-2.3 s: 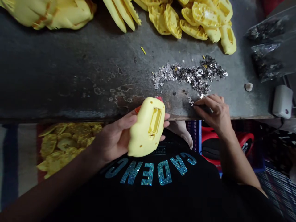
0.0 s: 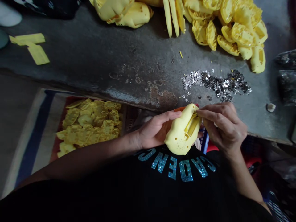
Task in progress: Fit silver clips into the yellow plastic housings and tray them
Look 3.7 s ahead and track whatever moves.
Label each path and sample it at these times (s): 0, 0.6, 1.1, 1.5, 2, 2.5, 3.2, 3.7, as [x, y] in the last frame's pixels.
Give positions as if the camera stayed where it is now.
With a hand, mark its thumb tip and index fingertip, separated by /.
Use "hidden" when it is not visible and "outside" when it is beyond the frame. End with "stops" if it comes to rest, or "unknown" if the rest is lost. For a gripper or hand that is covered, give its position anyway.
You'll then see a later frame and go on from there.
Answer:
yellow plastic housing: [184, 130] [183, 133] [183, 129] [184, 129] [186, 129] [182, 122] [176, 113] [187, 124]
small silver clip: [186, 100] [186, 100] [186, 100] [186, 100] [186, 100] [186, 100] [190, 106] [197, 114]
left hand: [182, 111]/[199, 109] [182, 115]/[198, 109] [184, 115]/[194, 104] [188, 125]/[192, 110] [182, 129]/[192, 116] unknown
right hand: [204, 117]/[195, 112] [193, 114]/[194, 106] [196, 116]/[193, 107] [194, 117]/[193, 110] [198, 118]/[200, 110] [182, 111]/[180, 109] [194, 107]/[192, 109] [198, 118]/[203, 115]

